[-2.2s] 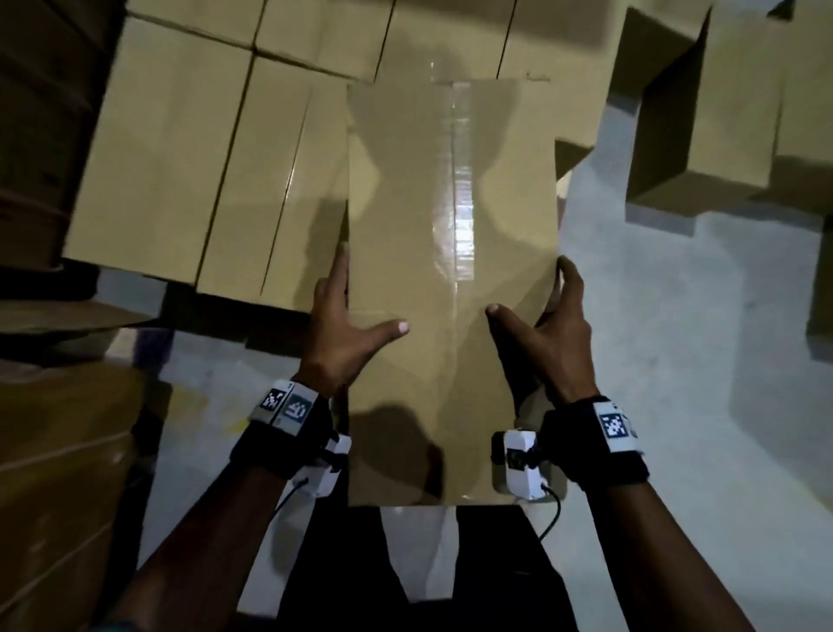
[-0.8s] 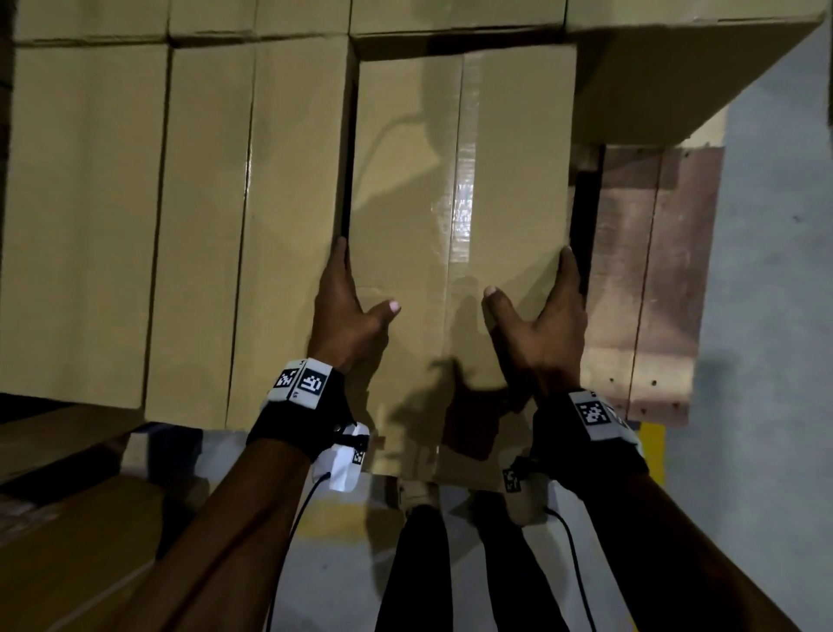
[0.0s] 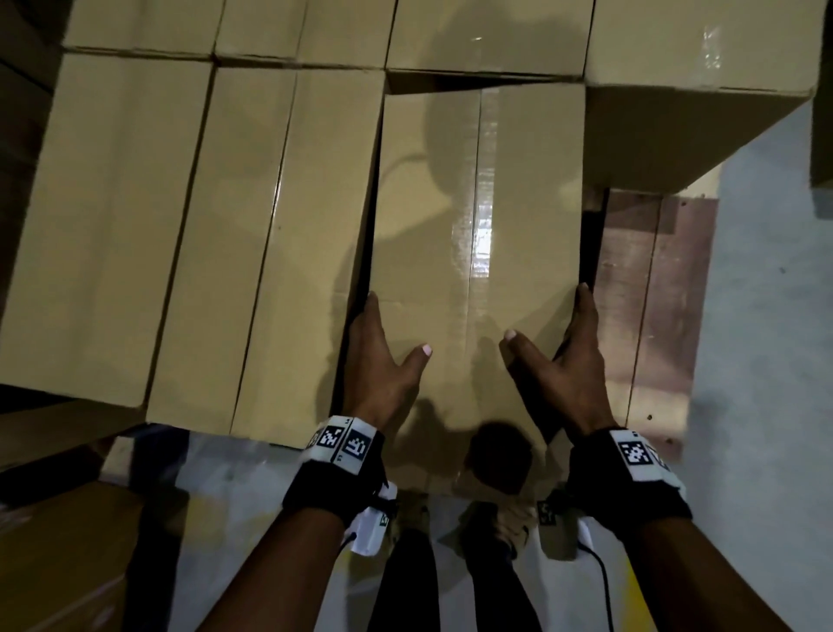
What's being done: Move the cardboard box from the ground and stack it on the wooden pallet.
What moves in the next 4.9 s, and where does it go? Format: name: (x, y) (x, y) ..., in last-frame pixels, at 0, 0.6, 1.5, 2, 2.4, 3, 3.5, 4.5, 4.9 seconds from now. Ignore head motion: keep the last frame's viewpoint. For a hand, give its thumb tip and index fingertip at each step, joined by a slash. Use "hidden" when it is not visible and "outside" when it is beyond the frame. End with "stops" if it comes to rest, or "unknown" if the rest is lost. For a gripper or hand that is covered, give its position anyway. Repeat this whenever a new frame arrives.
taped cardboard box: (475, 287) (470, 287) (465, 272) (469, 272) (461, 275) (451, 274) (456, 272) (452, 279) (452, 278)
left hand: (424, 342)/(369, 292) (400, 479)/(385, 376) (329, 447)/(368, 364) (347, 458)/(364, 367) (367, 461)/(358, 363) (245, 419)/(205, 415) (265, 420)/(217, 418) (341, 456)/(351, 475) (363, 457)/(372, 477)
right hand: (517, 333)/(584, 281) (483, 484)/(557, 383) (477, 484)/(525, 385) (468, 492)/(519, 385) (452, 473)/(512, 388) (403, 510)/(420, 425) (398, 508)/(416, 420) unknown

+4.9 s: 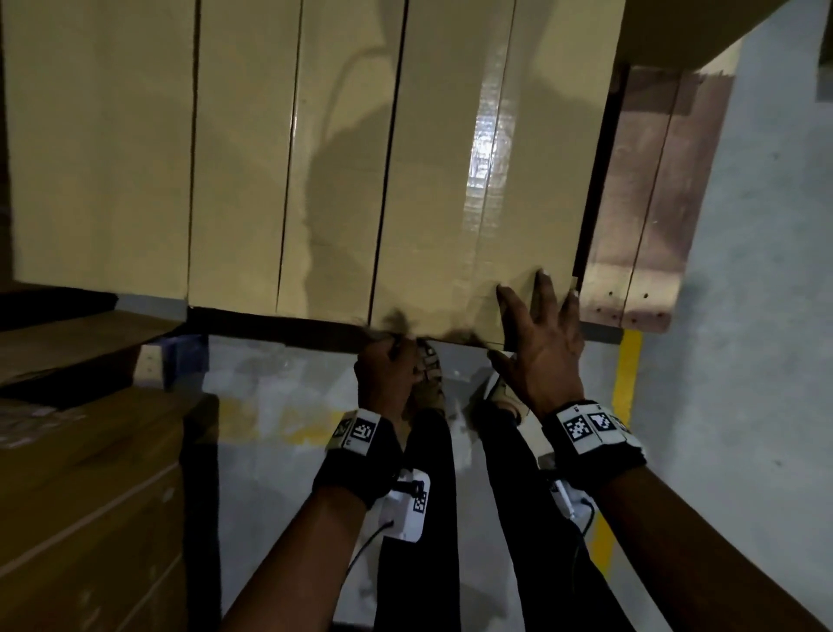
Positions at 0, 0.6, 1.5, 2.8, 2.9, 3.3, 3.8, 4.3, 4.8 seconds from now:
left hand: (411, 330)/(420, 347) (520, 487)/(483, 376) unknown
right hand: (493, 352)/(506, 287) (678, 520)/(820, 291) unknown

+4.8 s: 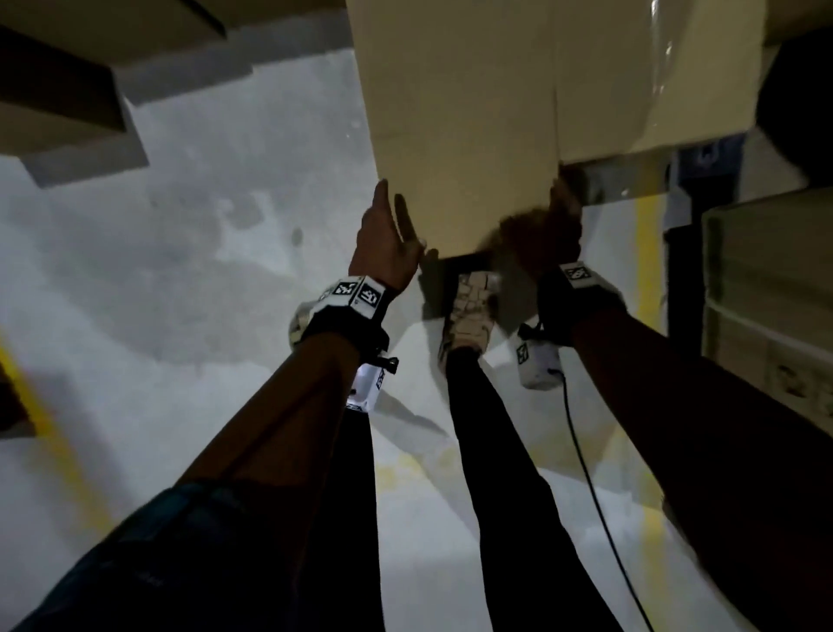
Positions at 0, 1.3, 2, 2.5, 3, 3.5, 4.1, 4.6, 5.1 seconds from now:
taped cardboard box: (458, 117) (407, 263) (333, 274) (301, 298) (269, 287) (282, 286) (192, 355) hidden hidden
left hand: (421, 241)/(374, 188) (362, 400)/(314, 334) (318, 362)/(277, 324) (254, 361)/(194, 330) (216, 355)/(164, 311) (245, 373)/(170, 310) (77, 530)/outside unknown
right hand: (505, 220)/(547, 189) (438, 373)/(473, 367) (376, 364)/(405, 340) (331, 381)/(348, 372) (313, 361)/(350, 309) (290, 349)/(345, 288) (126, 512)/(212, 397) unknown

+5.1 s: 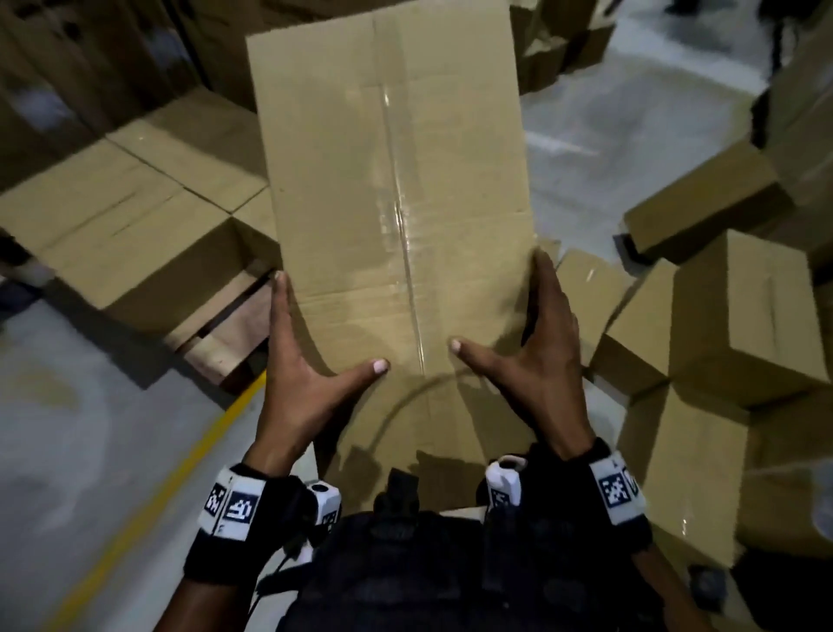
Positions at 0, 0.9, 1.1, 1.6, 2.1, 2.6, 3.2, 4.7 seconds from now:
taped cardboard box: (406, 254) (10, 368) outside outside outside (53, 180) (160, 276) (205, 273)
left hand: (383, 364)/(280, 269) (68, 470)/outside outside outside outside outside (120, 281)/(126, 251) (135, 335)/(149, 293)
right hand: (456, 341)/(544, 253) (117, 387)/(111, 262) outside outside outside/(30, 106) (10, 175)/(61, 142) (148, 283)/(202, 278) (157, 334)/(206, 319)

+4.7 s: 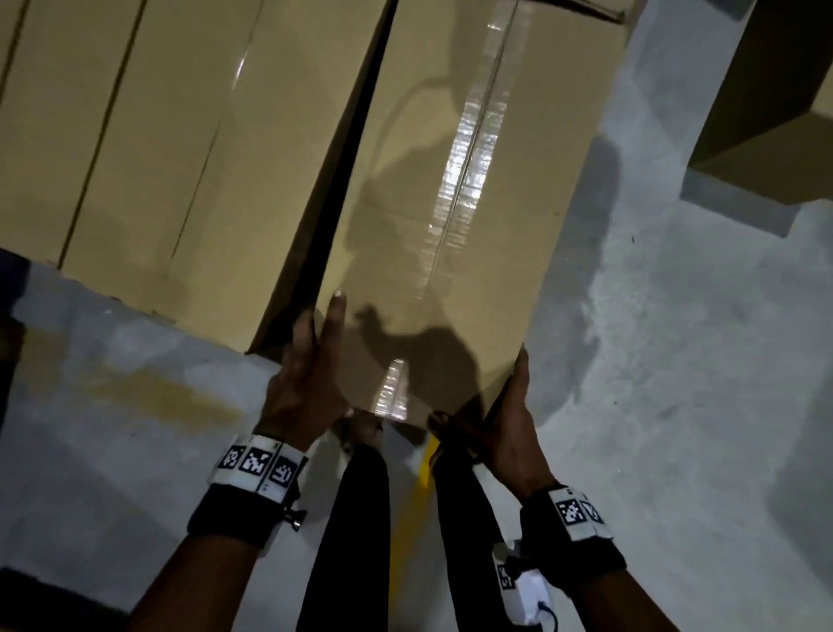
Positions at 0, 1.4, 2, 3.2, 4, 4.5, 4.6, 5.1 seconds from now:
taped cardboard box: (456, 202) (432, 198) (457, 147) stops
left hand: (354, 398)/(335, 295) (330, 390)/(284, 293) (264, 616)/(196, 339) unknown
right hand: (438, 414)/(520, 336) (453, 360)/(482, 309) (407, 573)/(633, 396) unknown

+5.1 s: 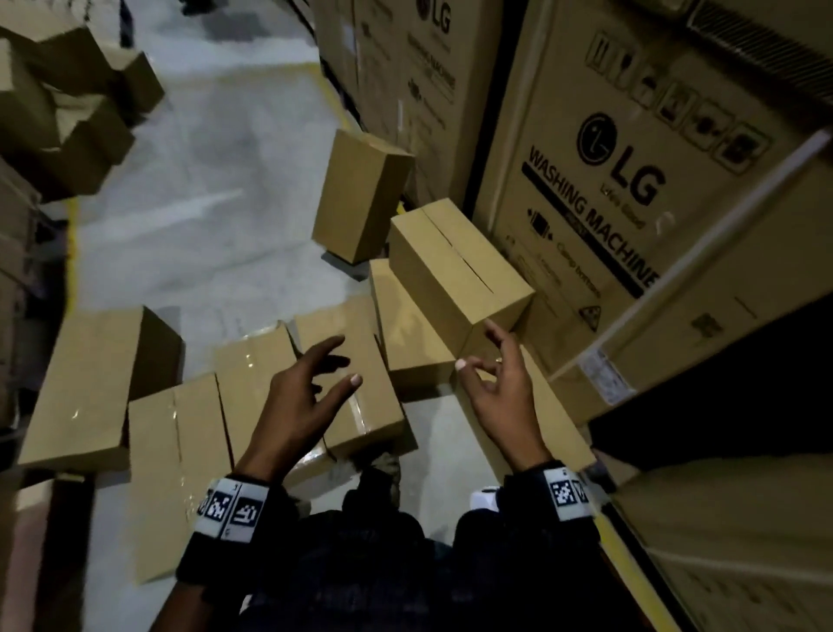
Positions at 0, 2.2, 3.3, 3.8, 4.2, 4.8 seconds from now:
taped cardboard box: (458, 274) (436, 282) (327, 228) (190, 271) outside outside
left hand: (357, 375)/(343, 333) (428, 288)/(391, 271) (327, 274)/(238, 232) (258, 345)/(76, 387) outside unknown
right hand: (463, 364)/(489, 321) (453, 274)/(469, 257) (374, 229)/(385, 152) (290, 262)/(244, 145) (260, 527)/(75, 439) outside

